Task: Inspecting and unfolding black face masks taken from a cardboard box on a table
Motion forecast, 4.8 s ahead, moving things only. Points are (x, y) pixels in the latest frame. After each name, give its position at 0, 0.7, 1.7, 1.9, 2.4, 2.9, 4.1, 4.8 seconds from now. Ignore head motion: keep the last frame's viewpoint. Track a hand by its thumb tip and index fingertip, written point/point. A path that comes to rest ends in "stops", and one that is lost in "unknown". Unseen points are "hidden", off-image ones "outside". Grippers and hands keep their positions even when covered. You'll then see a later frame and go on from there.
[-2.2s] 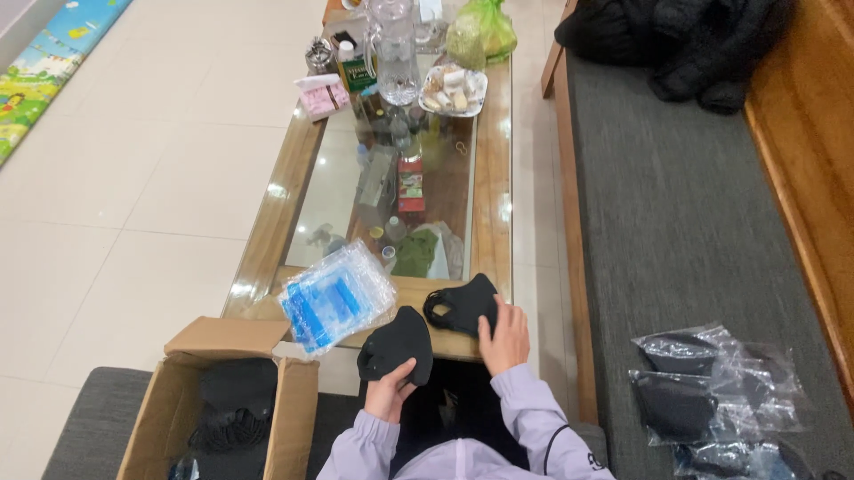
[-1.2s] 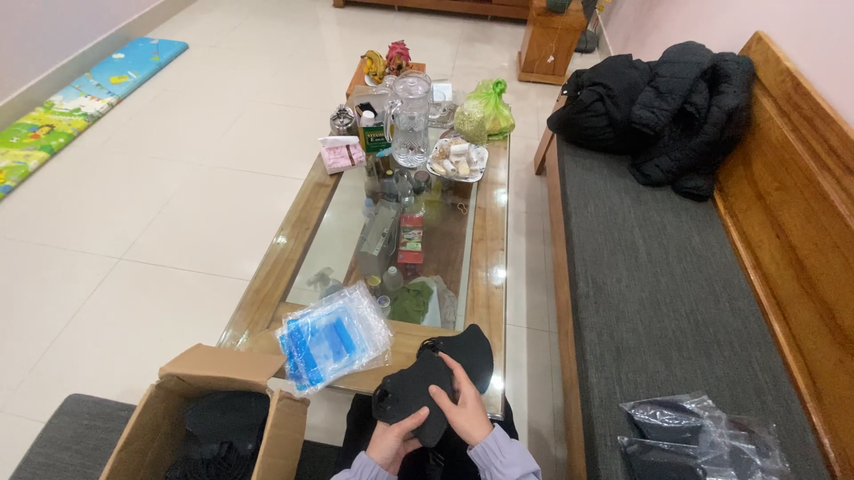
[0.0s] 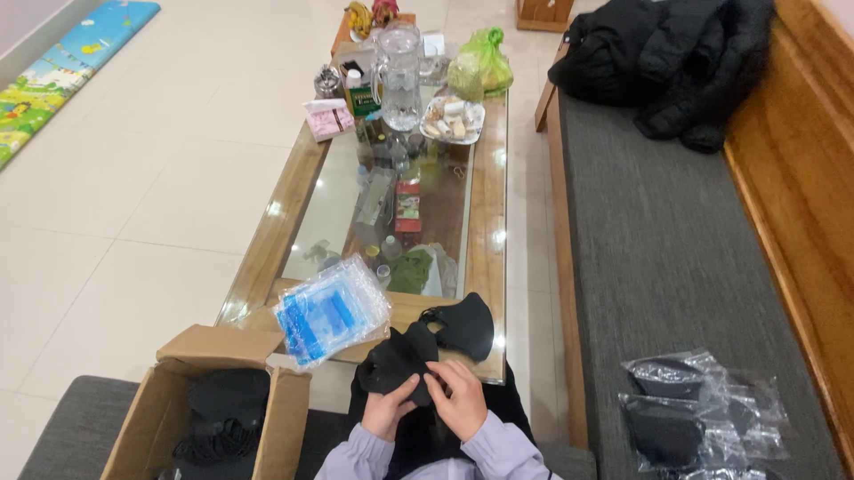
stack of black face masks: (391, 369) (386, 364) (405, 368) (410, 369) (417, 370) (424, 380) (392, 381) (388, 375)
black face mask: (411, 357) (461, 323) (459, 322) (459, 322) (459, 322) (459, 322) (459, 322) hidden
black face mask: hidden (388, 362) (404, 368) (409, 369) (417, 371) (423, 381) (409, 368) (462, 329)
left hand: (416, 378)/(409, 361) (404, 378)/(393, 371) (421, 385)/(412, 368) (426, 385)/(417, 369) (429, 383)/(420, 365) (437, 394)/(427, 372) (425, 391)/(406, 375) (410, 385)/(391, 375)
right hand: (427, 376)/(426, 367) (480, 339)/(484, 333) (461, 347)/(467, 319) (464, 345)/(468, 319) (437, 362)/(443, 324) (444, 353)/(447, 325) (436, 374)/(435, 366) (481, 344)/(485, 338)

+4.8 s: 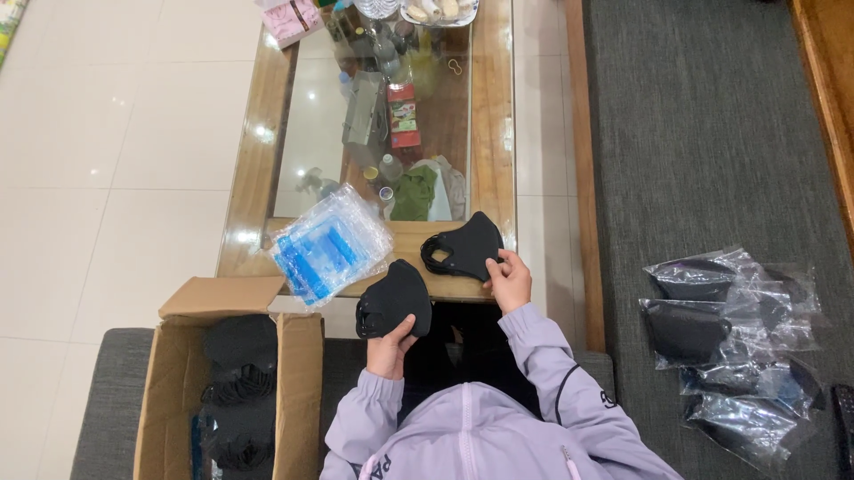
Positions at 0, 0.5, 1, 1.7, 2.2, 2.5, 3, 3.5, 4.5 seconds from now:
stack of black face masks: (395, 301) (399, 301) (416, 299) (431, 313) (423, 312) (409, 306) (401, 303) (398, 299) (411, 299)
black face mask: (395, 301) (399, 301) (416, 299) (430, 313) (423, 312) (417, 301) (415, 291) (466, 246) (466, 244)
left hand: (417, 310)/(398, 301) (418, 316)/(406, 297) (431, 315)/(426, 298) (448, 326)/(436, 300) (443, 323)/(431, 300) (433, 316)/(427, 300) (428, 307)/(412, 298) (419, 307)/(405, 304) (426, 315)/(416, 299)
right hand: (489, 261)/(493, 254) (483, 263)/(492, 243) (462, 270)/(461, 253) (450, 282)/(447, 258) (446, 287)/(444, 281) (443, 296)/(442, 289) (447, 295)/(448, 285) (489, 263)/(490, 258) (480, 266)/(483, 252)

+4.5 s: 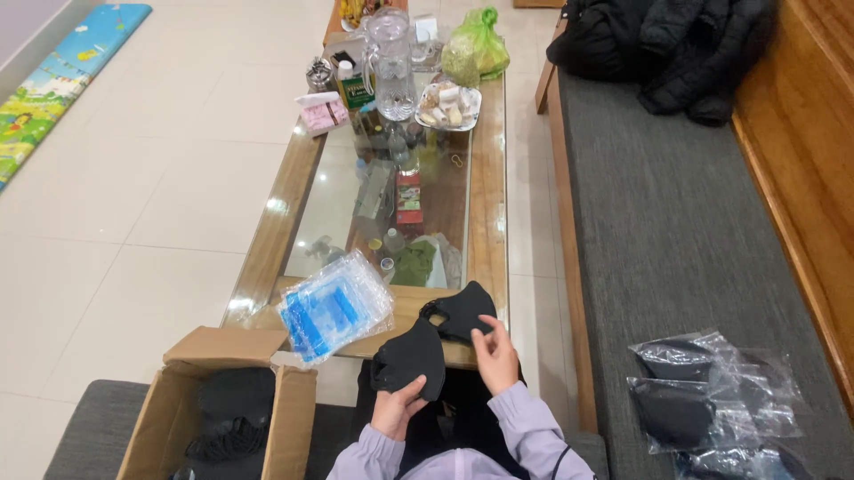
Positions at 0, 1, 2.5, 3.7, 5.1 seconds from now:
stack of black face masks: (410, 361) (434, 374) (395, 364) (399, 358) (419, 370)
black face mask: (410, 361) (434, 375) (426, 344) (463, 313) (463, 313)
black face mask: hidden hidden hidden (400, 357) (418, 371)
left hand: (424, 377)/(414, 363) (443, 387)/(438, 370) (418, 367)/(401, 361) (412, 374)/(400, 355) (433, 378)/(426, 364)
right hand: (476, 331)/(479, 319) (447, 349)/(442, 328) (452, 349)/(452, 347) (469, 335)/(469, 325) (444, 347)/(444, 341)

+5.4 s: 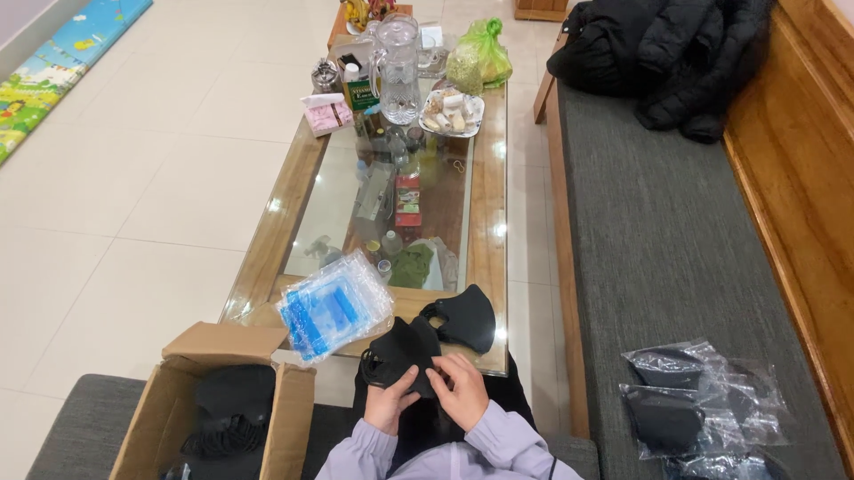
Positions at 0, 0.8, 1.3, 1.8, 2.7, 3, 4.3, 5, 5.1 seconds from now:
stack of black face masks: (396, 363) (393, 358) (395, 363) (403, 365) (427, 380) (424, 381) (390, 360) (403, 363) (409, 363)
black face mask: (412, 351) (465, 312) (463, 317) (461, 314) (461, 314) (461, 314) hidden hidden hidden
black face mask: hidden (397, 356) (397, 362) (403, 365) (427, 380) (426, 378) (460, 317) stops
black face mask: hidden hidden hidden hidden hidden hidden (391, 360) (403, 363) (409, 363)
left hand: (416, 369)/(407, 358) (409, 372)/(395, 363) (409, 380)/(394, 361) (415, 379)/(408, 366) (438, 395)/(431, 377) (436, 391)/(426, 372) (403, 377)/(398, 368) (418, 378)/(414, 370) (422, 381)/(417, 367)
right hand: (429, 370)/(431, 367) (482, 333)/(482, 328) (483, 336)/(493, 316) (481, 335)/(491, 313) (447, 347)/(446, 336) (443, 352)/(444, 347) (481, 329)/(488, 320) (446, 344)/(448, 329) (434, 356)/(436, 332)

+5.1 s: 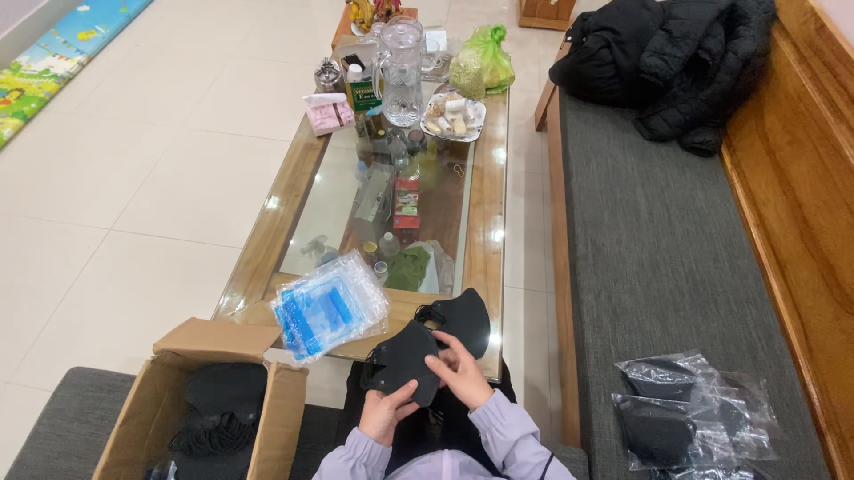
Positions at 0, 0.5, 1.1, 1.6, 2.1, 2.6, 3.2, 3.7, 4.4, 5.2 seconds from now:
stack of black face masks: (403, 364) (413, 377) (414, 387) (386, 371) (382, 365) (385, 366) (390, 368) (412, 376) (414, 387) (386, 366)
black face mask: (403, 364) (413, 379) (416, 388) (404, 358) (446, 317) (459, 319) (456, 321) (465, 315) stops
black face mask: hidden hidden hidden hidden (384, 364) (386, 365) (390, 367) (413, 376) (418, 385) (433, 322)
left hand: (416, 382)/(411, 368) (424, 392)/(418, 376) (426, 398)/(419, 386) (409, 380)/(397, 369) (399, 383)/(392, 379) (400, 385)/(388, 371) (405, 386)/(395, 373) (422, 390)/(415, 376) (425, 399)/(417, 382) (398, 381)/(395, 379)
right hand: (428, 358)/(431, 333) (434, 358)/(436, 329) (435, 357)/(431, 346) (424, 376)/(419, 368) (461, 337)/(466, 331) (479, 338)/(488, 320) (476, 338)/(487, 319) (430, 363)/(426, 348) (433, 355)/(434, 355) (454, 340)/(458, 334)

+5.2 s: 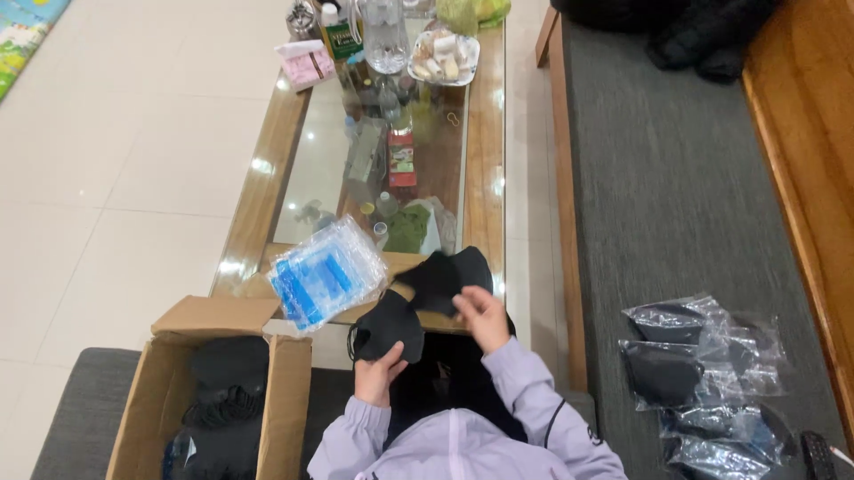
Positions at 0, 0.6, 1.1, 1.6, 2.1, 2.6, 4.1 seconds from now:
stack of black face masks: (388, 329) (390, 331) (393, 332) (409, 335) (420, 343) (420, 350) (387, 338)
black face mask: (432, 283) (457, 280) (455, 280) (457, 278) (457, 278) (457, 278) hidden
black face mask: (388, 329) (390, 331) (393, 332) (409, 335) (420, 343) (422, 347) (455, 278)
left hand: (401, 344)/(399, 341) (403, 347)/(399, 341) (406, 346)/(403, 341) (418, 347)/(416, 344) (428, 356)/(426, 348) (429, 360)/(426, 352) (400, 352)/(394, 344)
right hand: (456, 299)/(459, 292) (485, 291)/(489, 278) (474, 293)/(490, 277) (449, 305)/(451, 289) (436, 318)/(434, 292) (434, 317)/(431, 308) (476, 290)/(484, 277)

